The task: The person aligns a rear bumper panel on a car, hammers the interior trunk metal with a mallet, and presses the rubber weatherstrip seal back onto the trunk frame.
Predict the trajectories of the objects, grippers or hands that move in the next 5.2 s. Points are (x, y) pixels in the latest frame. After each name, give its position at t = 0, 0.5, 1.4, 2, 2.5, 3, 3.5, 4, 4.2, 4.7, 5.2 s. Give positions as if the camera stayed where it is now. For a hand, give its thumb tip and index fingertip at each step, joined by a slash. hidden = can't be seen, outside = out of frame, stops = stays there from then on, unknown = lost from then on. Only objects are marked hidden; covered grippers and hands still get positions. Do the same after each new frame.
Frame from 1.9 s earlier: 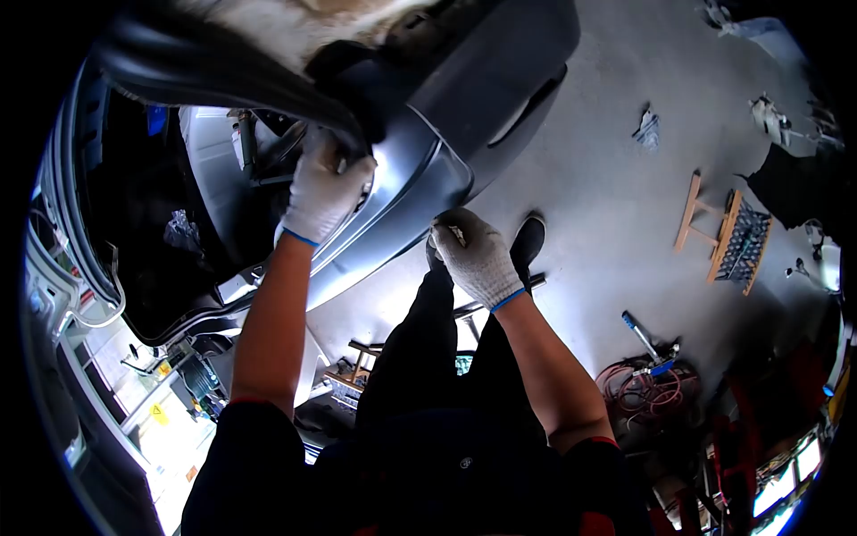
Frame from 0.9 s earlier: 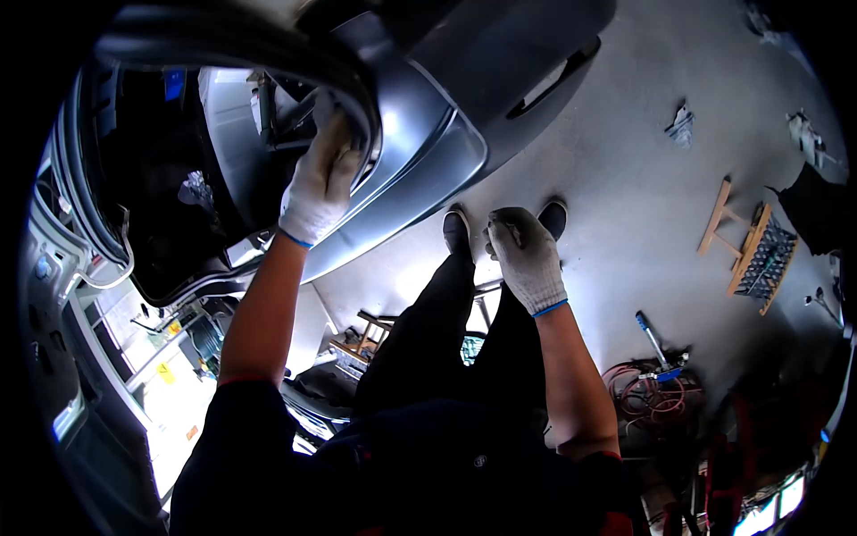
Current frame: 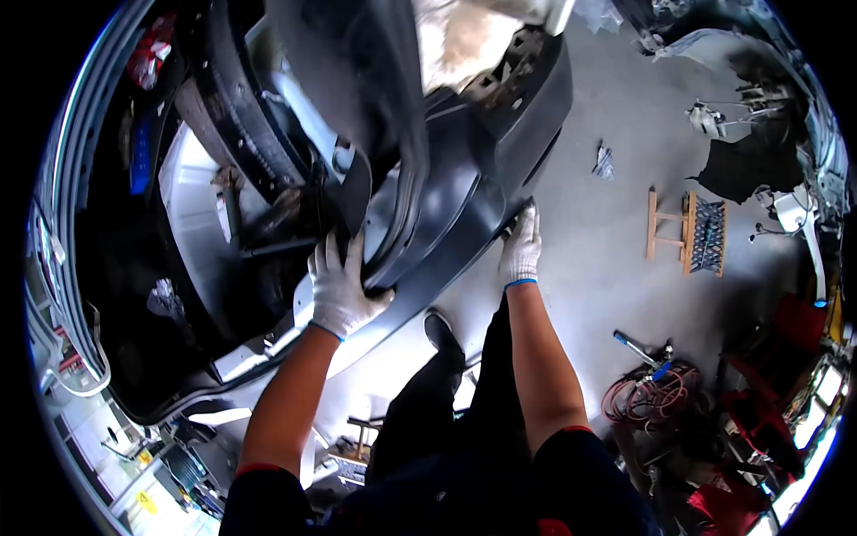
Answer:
black rubber weatherstrip seal: (388, 252) (383, 250) (282, 335) (389, 246) (392, 255) (383, 263) (381, 265) (391, 266) (390, 276) (390, 264) (394, 242)
right hand: (530, 207)/(526, 200) (538, 176)/(543, 167) outside outside (476, 105)/(496, 61) (468, 151)/(551, 102) (458, 230)/(464, 212) (415, 192)/(441, 134) (419, 193)/(442, 139) (421, 216)/(432, 181) (415, 198)/(430, 206)

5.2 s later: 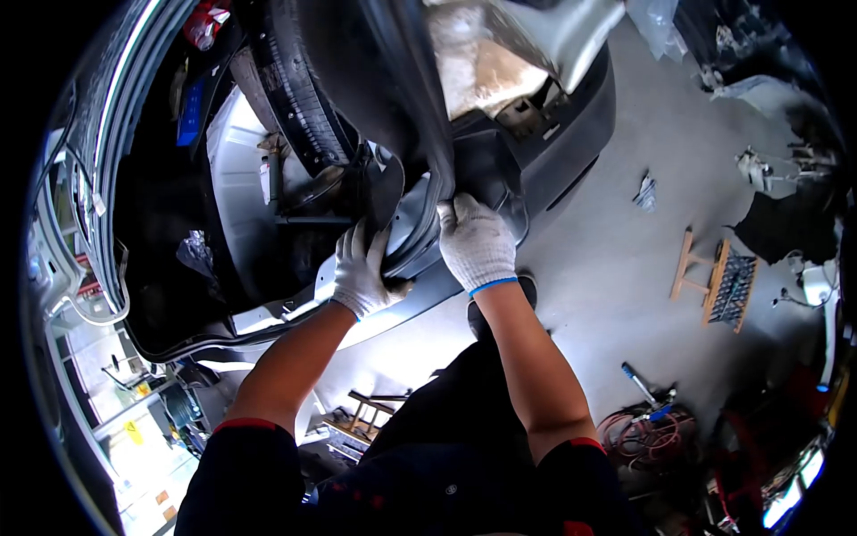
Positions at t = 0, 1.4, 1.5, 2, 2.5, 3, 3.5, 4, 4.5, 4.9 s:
black rubber weatherstrip seal: (418, 241) (335, 303) (335, 306) (307, 317) (324, 307) (286, 333) (304, 319) (284, 329) (270, 336) (266, 334)
left hand: (405, 285)/(385, 226) (285, 310)/(286, 303) (286, 312)/(287, 306) (273, 301)/(265, 292) (291, 290)/(298, 291) (294, 295)/(297, 300) (283, 312)/(280, 304) (259, 348)/(246, 333) (255, 339)/(253, 329) (252, 342)/(252, 333)
right hand: (442, 206)/(456, 215) (384, 221)/(404, 245) (385, 221)/(405, 245) (321, 294)/(324, 283) (316, 265)/(311, 248) (301, 286)/(312, 275) (318, 286)/(324, 270) (314, 284)/(316, 275) (275, 321)/(274, 312) (282, 334)/(287, 326)

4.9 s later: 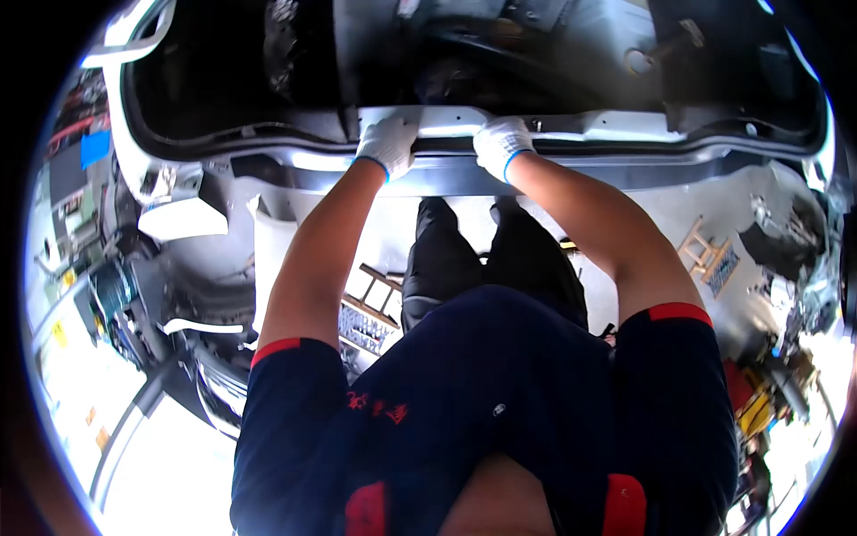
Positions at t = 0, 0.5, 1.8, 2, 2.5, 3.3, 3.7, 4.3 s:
black rubber weatherstrip seal: (445, 145) (458, 150) (446, 119) (454, 171) (445, 198) (421, 190) (434, 165) (474, 168)
left hand: (406, 152)/(406, 139) (417, 151)/(417, 145) (398, 121)/(394, 114) (399, 171)/(396, 161) (372, 199)/(372, 179) (366, 206)/(362, 177) (371, 181)/(363, 162) (397, 155)/(393, 152)
right hand: (486, 153)/(492, 146) (492, 153)/(492, 150) (485, 127)/(493, 103) (501, 174)/(506, 159) (503, 204)/(507, 182) (429, 150)/(431, 143) stops

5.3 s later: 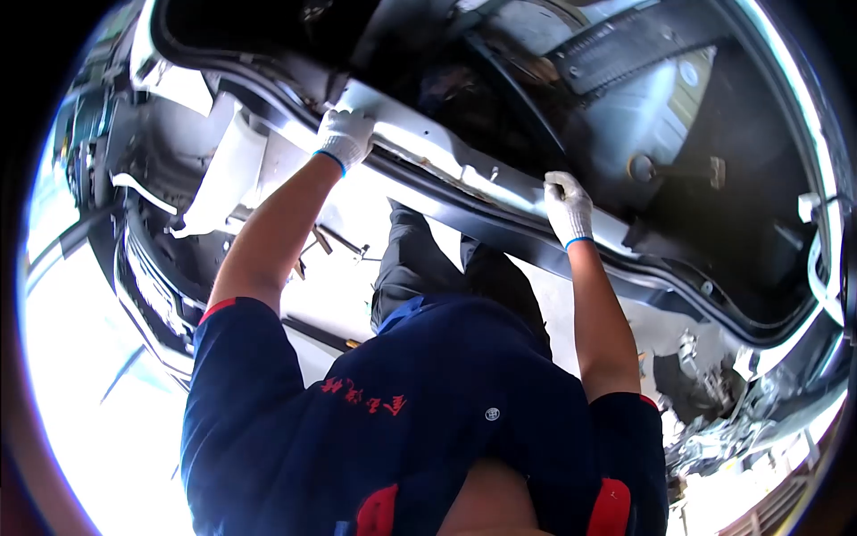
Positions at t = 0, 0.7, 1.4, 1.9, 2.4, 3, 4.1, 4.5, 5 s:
left hand: (363, 137)/(360, 134) (466, 266)/(456, 251) (416, 464)/(426, 447) (404, 477)/(414, 465) (376, 147)/(373, 133) (392, 140)/(390, 135) (396, 143)/(399, 139) (381, 146)/(385, 138) (365, 143)/(372, 138)
right hand: (549, 183)/(548, 178) (551, 180)/(551, 173) (542, 183)/(547, 176) (541, 184)/(548, 175) (532, 293)/(534, 286) (417, 350)/(418, 348) (325, 372)/(326, 367) (349, 375)/(350, 370) (358, 374)/(359, 369)

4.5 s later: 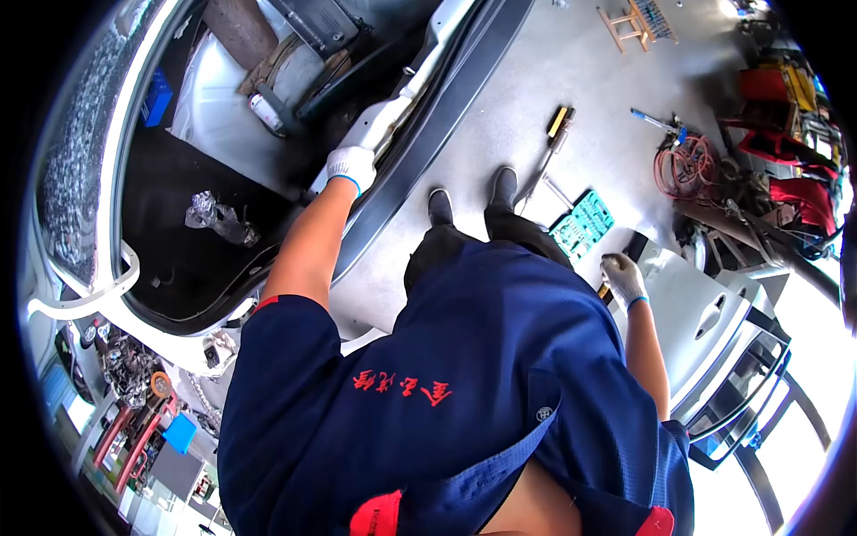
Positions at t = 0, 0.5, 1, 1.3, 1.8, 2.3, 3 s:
black rubber weatherstrip seal: (411, 127) (411, 127) (411, 127) (382, 160) (381, 199) stops
left hand: (368, 167)/(364, 166) (362, 178)/(360, 175) (350, 184)/(354, 184) (363, 202)/(353, 190) (378, 230)/(367, 214) (378, 224)/(361, 212) (376, 224)/(360, 210)
right hand: (604, 261)/(600, 261) (608, 255)/(604, 254) (596, 247)/(593, 245) (600, 247)/(599, 244) (556, 215)/(554, 212) (555, 219)/(555, 218) (538, 215)/(537, 213)

